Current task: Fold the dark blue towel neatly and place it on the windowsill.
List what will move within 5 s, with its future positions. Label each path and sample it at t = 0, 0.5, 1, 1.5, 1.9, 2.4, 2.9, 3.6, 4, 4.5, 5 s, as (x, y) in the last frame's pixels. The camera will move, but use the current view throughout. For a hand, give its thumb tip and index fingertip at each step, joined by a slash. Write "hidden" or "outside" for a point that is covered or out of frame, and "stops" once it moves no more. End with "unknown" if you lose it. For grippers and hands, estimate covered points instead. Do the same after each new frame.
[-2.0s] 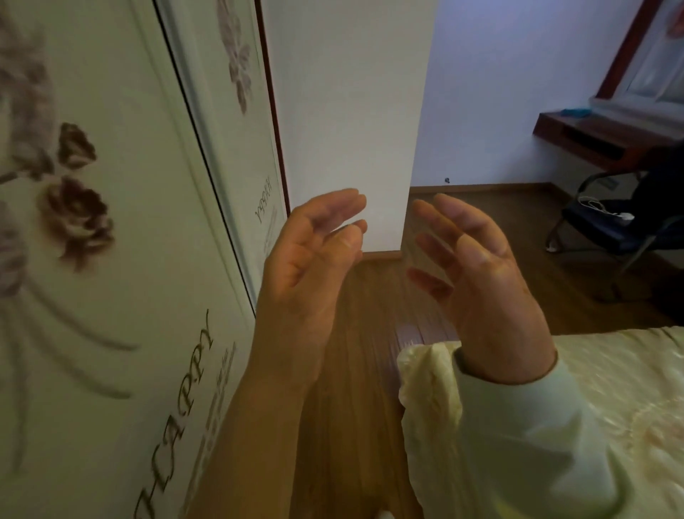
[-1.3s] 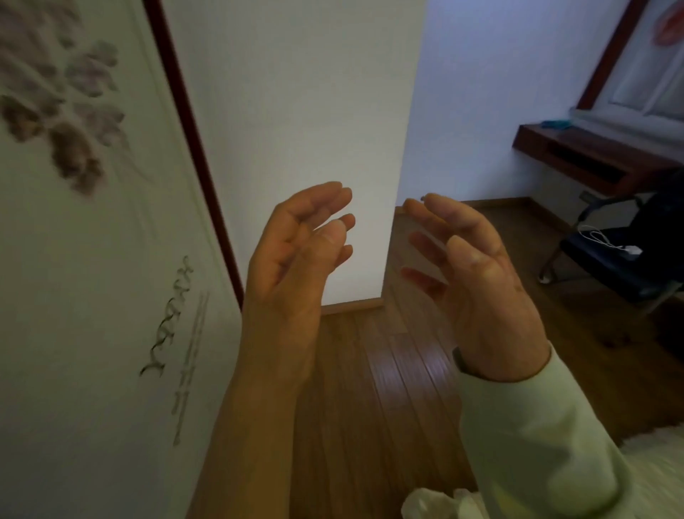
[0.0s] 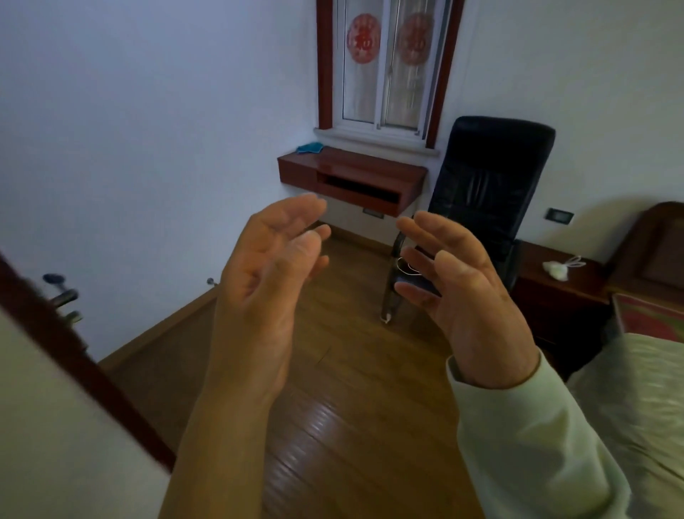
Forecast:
teal towel with blue trim: (310, 148) (310, 148) (310, 148) (310, 148) (310, 148) (310, 148) (310, 148) (310, 148) (312, 146) (318, 119) (319, 96)
left hand: (305, 226)/(309, 195) (307, 124)/(311, 112) (318, 96)/(318, 89) (308, 86)/(307, 83) (308, 91)/(308, 87) (311, 100)/(310, 97) (314, 133)/(313, 130) (315, 154)/(315, 150) (315, 153)/(316, 150) (317, 115)/(319, 111) (316, 78)/(318, 76)
right hand: (423, 252)/(406, 210) (350, 129)/(349, 115) (346, 97)/(342, 88) (327, 87)/(325, 81) (325, 89)/(324, 85) (324, 100)/(322, 95) (321, 128)/(320, 125) (320, 142)/(319, 139) (321, 139)/(321, 137) (321, 121)/(320, 115) (327, 91)/(327, 93)

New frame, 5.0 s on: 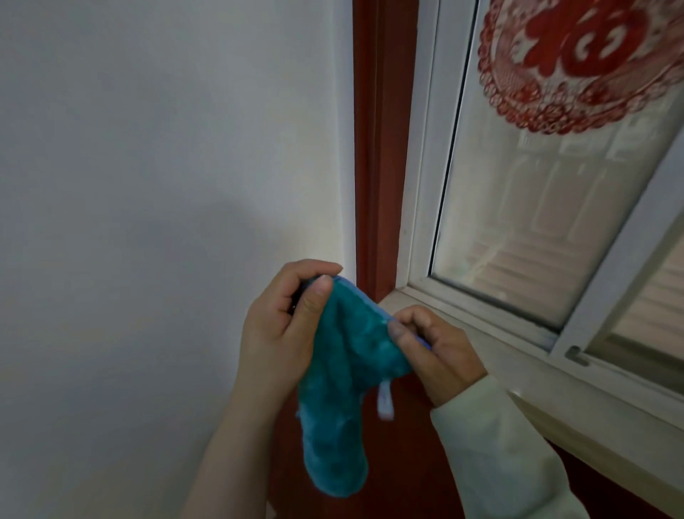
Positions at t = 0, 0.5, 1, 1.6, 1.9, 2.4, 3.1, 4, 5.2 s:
teal towel with blue trim: (342, 364) (360, 364) (414, 399) (419, 381) (409, 390) (415, 363) (385, 334) (417, 337) (426, 341)
left hand: (326, 281)/(341, 273) (323, 271)/(325, 270) (411, 299)/(401, 298) (407, 294)/(420, 267) (405, 293)/(422, 263) (399, 299)/(393, 251) (400, 261)/(391, 246) (413, 322)/(391, 268) (423, 326)/(410, 304)
right hand: (391, 324)/(392, 337) (437, 317)/(443, 311) (412, 280)/(419, 290) (434, 295)/(427, 283) (433, 278)/(433, 275) (437, 286)/(428, 264) (390, 344)/(373, 304) (439, 327)/(460, 250) (449, 348)/(448, 300)

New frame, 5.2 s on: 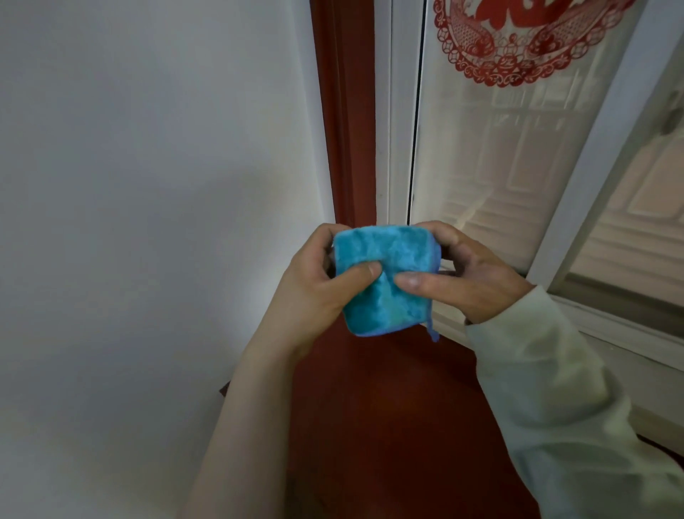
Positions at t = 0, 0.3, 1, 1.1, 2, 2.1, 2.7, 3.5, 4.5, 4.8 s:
teal towel with blue trim: (386, 280) (409, 266) (501, 337) (541, 390) hidden hidden hidden hidden hidden hidden
left hand: (380, 265)/(368, 248) (403, 238)/(386, 218) (463, 334)/(504, 293) (489, 384)/(540, 324) unknown
right hand: (399, 279)/(399, 241) (424, 257)/(419, 229) (510, 305)/(519, 270) (543, 353)/(554, 308) unknown

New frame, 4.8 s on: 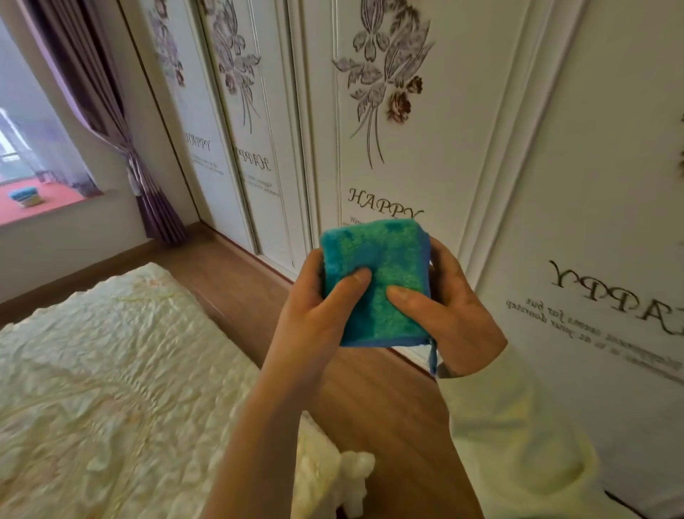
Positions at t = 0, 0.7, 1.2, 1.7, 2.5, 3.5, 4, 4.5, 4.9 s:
teal towel with blue trim: (377, 284) (338, 145) (263, 126) (193, 113) (85, 102) outside outside outside (15, 183)
left hand: (366, 267)/(360, 249) (332, 137)/(327, 136) (251, 116)/(251, 118) (184, 105)/(183, 108) (75, 97)/(75, 99) outside outside outside (9, 182)/(4, 182)
right hand: (388, 287)/(403, 231) (345, 140)/(342, 126) (264, 120)/(263, 110) (196, 108)/(192, 103) (88, 99)/(85, 93) outside outside outside (21, 182)/(23, 179)

